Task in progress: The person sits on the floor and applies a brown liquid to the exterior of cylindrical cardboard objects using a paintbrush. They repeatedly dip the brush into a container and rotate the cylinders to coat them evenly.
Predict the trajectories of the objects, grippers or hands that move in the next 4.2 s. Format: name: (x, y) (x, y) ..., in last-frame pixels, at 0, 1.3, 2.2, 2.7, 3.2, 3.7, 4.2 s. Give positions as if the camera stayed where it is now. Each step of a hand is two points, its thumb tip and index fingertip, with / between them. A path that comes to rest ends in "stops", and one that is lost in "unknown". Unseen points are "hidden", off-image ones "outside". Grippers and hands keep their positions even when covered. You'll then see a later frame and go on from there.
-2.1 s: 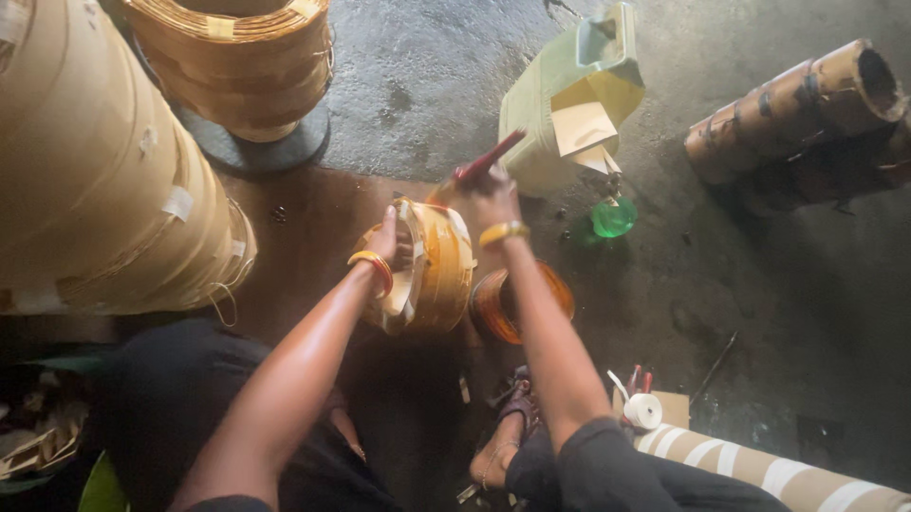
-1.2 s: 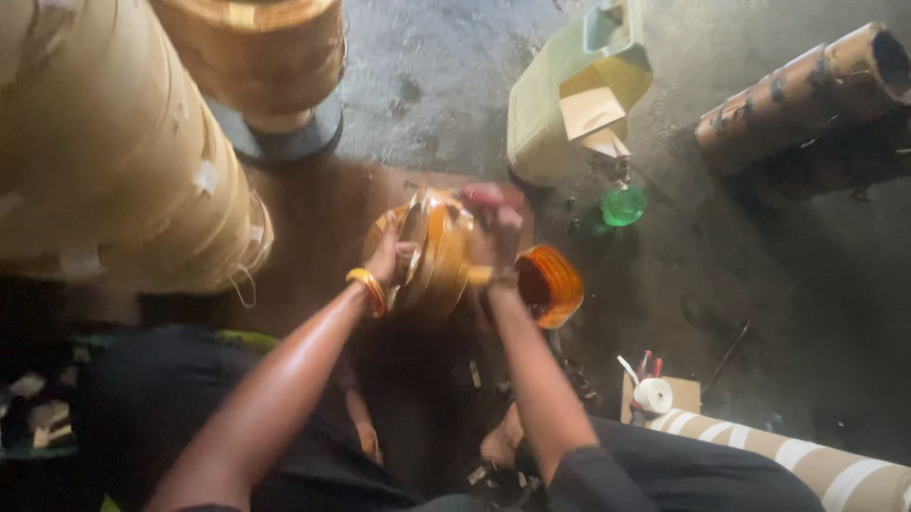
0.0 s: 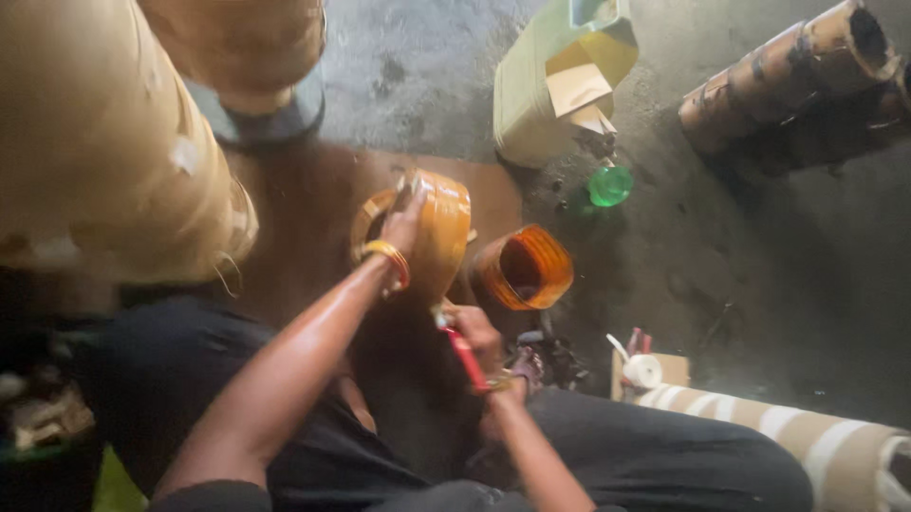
red-handled paintbrush: (458, 346) (426, 246) (455, 238) (434, 321) (533, 339) (434, 212) (418, 292)
taped cardboard cylinder: (430, 239) (376, 236) (374, 236) (386, 230) (407, 235) (398, 238) (401, 245)
left hand: (418, 189)/(422, 222) (306, 174)/(323, 201) (301, 177)/(319, 201) (346, 189)/(358, 190) (410, 286)/(415, 272) (410, 307)/(418, 272) (405, 414)/(408, 379)
right hand: (453, 321)/(452, 314) (408, 250)/(413, 229) (429, 225)/(430, 208) (423, 315)/(426, 297) (512, 329)/(524, 310) (423, 204)/(421, 183) (420, 297)/(408, 297)

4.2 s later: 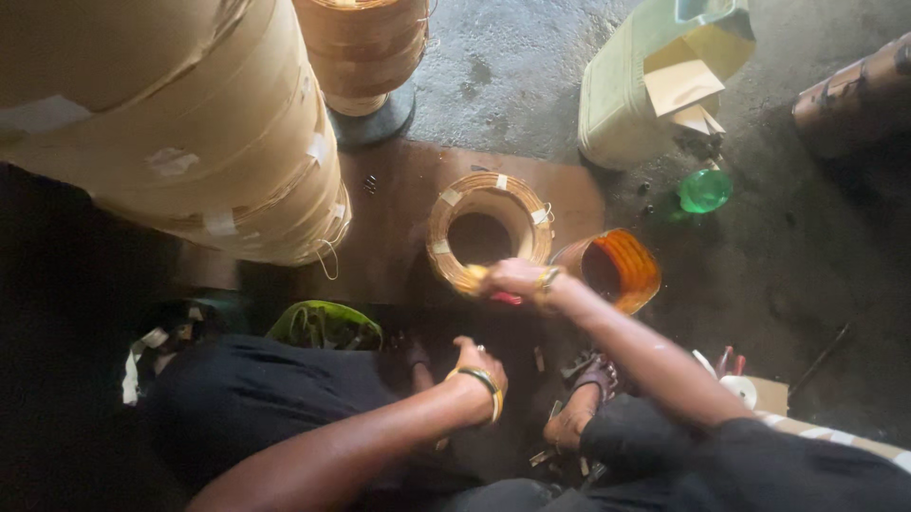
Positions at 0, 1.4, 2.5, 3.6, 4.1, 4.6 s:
red-handled paintbrush: (497, 289) (603, 267) (626, 228) (549, 291) (586, 187) (541, 191)
taped cardboard cylinder: (93, 43) hidden (483, 210) (503, 212) (505, 220) (507, 221)
left hand: (480, 406)/(484, 373) (254, 34)/(243, 39) (451, 159)/(479, 175) (450, 152)/(458, 151) (455, 160)/(458, 154) (447, 145)/(442, 137)
right hand: (499, 294)/(486, 293) (596, 252)/(598, 244) (587, 243)/(596, 211) (539, 267)/(529, 245) (565, 203)/(551, 183) (528, 190)/(515, 189)

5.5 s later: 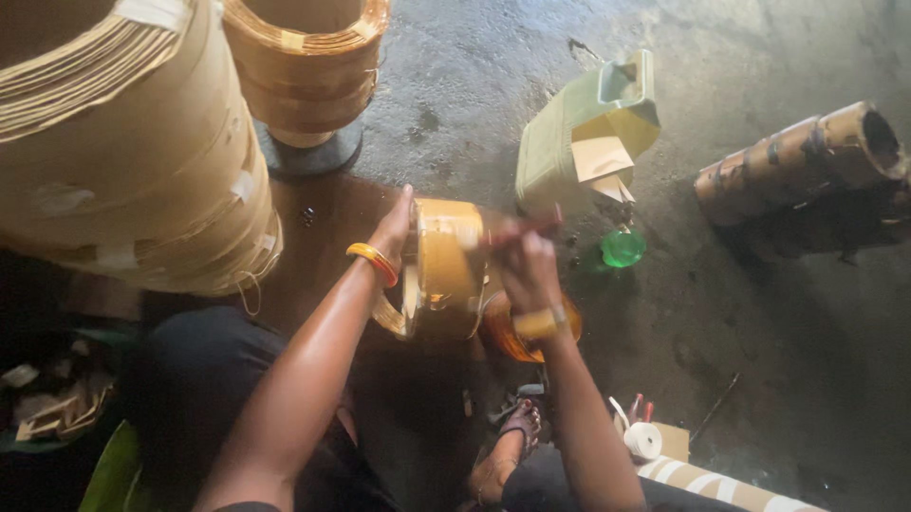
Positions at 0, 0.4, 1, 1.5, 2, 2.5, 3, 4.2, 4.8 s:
red-handled paintbrush: (512, 233) (560, 298) (581, 350) (569, 268) (443, 399) (495, 150) (487, 378) (549, 308) (588, 347)
left hand: (412, 186)/(434, 210) (440, 219)/(455, 223) (405, 235)/(423, 249) (379, 202)/(379, 178) (374, 229)/(362, 198) (359, 181)/(347, 150) (390, 206)/(402, 200) (418, 259)/(431, 262) (414, 281)/(398, 217)
right hand: (492, 255)/(491, 239) (549, 296)/(557, 292) (582, 338)/(585, 336) (556, 282)/(557, 267) (440, 374)/(434, 356) (474, 168)/(494, 157) (468, 363)/(465, 352) (541, 296)/(547, 296) (593, 330)/(595, 327)

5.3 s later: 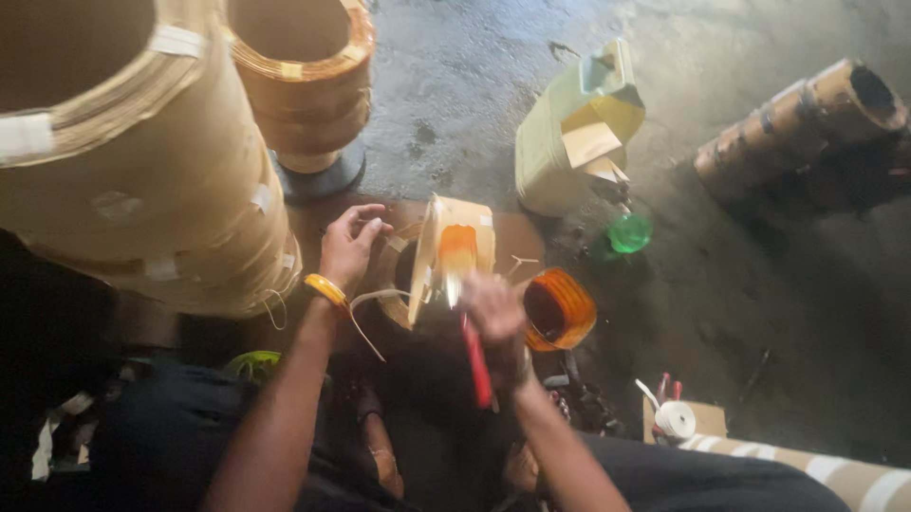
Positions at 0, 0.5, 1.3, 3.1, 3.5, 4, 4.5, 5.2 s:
red-handled paintbrush: (467, 320) (479, 169) (513, 221) (543, 271) (453, 392) (507, 198) (528, 356) (455, 311)
taped cardboard cylinder: (453, 263) (451, 264) (455, 269) (452, 263) (453, 262) (455, 263) (424, 259) (397, 257)
left hand: (378, 223)/(383, 211) (399, 218)/(402, 207) (409, 220)/(411, 223) (358, 204)/(392, 216) (357, 208)/(388, 217) (392, 209)/(417, 224) (368, 205)/(424, 227) (302, 216)/(363, 232)
right hand: (464, 310)/(461, 299) (458, 193)/(464, 181) (501, 246)/(495, 230) (513, 305)/(519, 268) (443, 371)/(441, 356) (490, 205)/(490, 199) (505, 349)/(504, 332) (442, 333)/(432, 321)

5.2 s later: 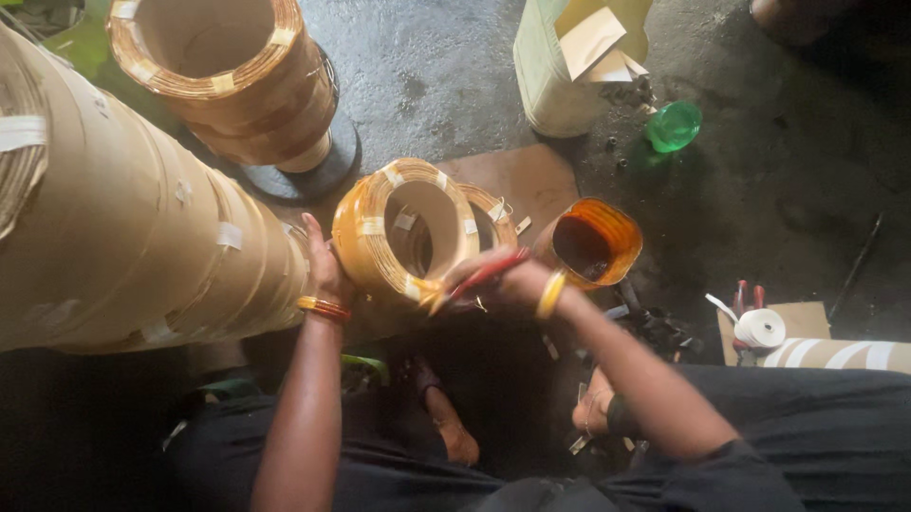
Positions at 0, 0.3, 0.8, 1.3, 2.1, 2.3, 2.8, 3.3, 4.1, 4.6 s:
red-handled paintbrush: (473, 277) (456, 179) (502, 294) (513, 263) (645, 249) (647, 244) (498, 180) (486, 297) (569, 209) (551, 157)
taped cardboard cylinder: (407, 232) (407, 237) (408, 231) (415, 231) (452, 240) (453, 238) (451, 249) stops
left hand: (302, 217)/(368, 214) (304, 218)/(365, 213) (305, 219)/(367, 216) (321, 215)/(372, 211) (488, 297)/(483, 290) (498, 293)/(477, 268) (362, 213)/(345, 188) (329, 192)/(313, 162) (358, 195)/(347, 170) (358, 188)/(347, 158)
right hand: (465, 303)/(451, 293) (445, 187)/(438, 174) (480, 304)/(486, 289) (493, 275)/(495, 256) (636, 236)/(641, 227) (644, 228)/(644, 221) (488, 185)/(485, 177) (481, 307)/(466, 306) (563, 231)/(549, 219) (532, 168)/(527, 154)

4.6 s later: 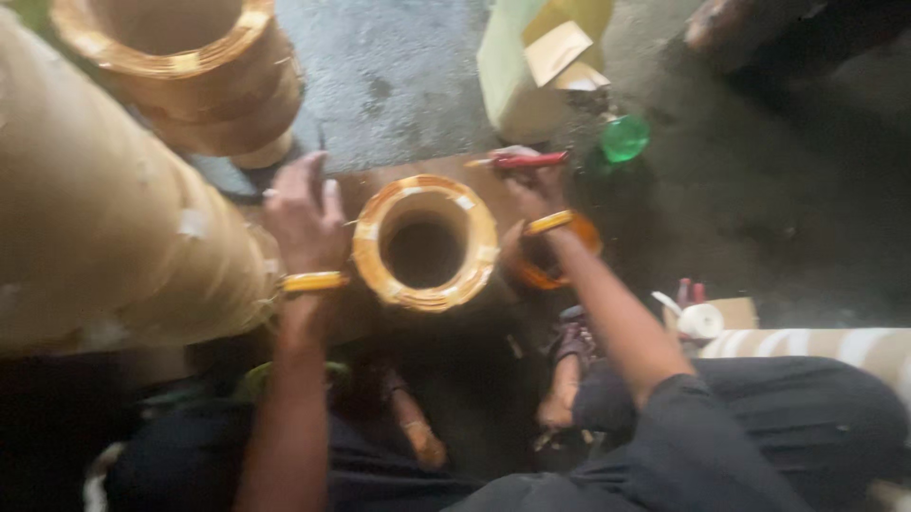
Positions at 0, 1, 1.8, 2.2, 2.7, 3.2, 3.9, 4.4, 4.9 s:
red-handled paintbrush: (515, 161) (360, 235) (536, 235) (607, 242) (571, 180) (460, 382) (490, 376) (466, 56) (549, 332)
taped cardboard cylinder: (17, 156) outside (170, 251) (403, 195) (436, 212) (443, 212) (446, 213) (446, 212) (452, 216)
left hand: (331, 181)/(321, 150) (69, 168)/(61, 164) (179, 123)/(197, 148) (349, 161)/(387, 171) (365, 186)/(421, 194) (320, 159)/(335, 144) (378, 163)/(400, 162) (383, 164)/(408, 173) (395, 127)/(459, 131)
right hand: (498, 171)/(493, 157) (356, 231)/(349, 226) (528, 238)/(531, 228) (594, 231)/(593, 232) (533, 206)/(528, 175) (450, 347)/(436, 334) (477, 344)/(464, 335) (462, 95)/(450, 74) (537, 312)/(522, 304)

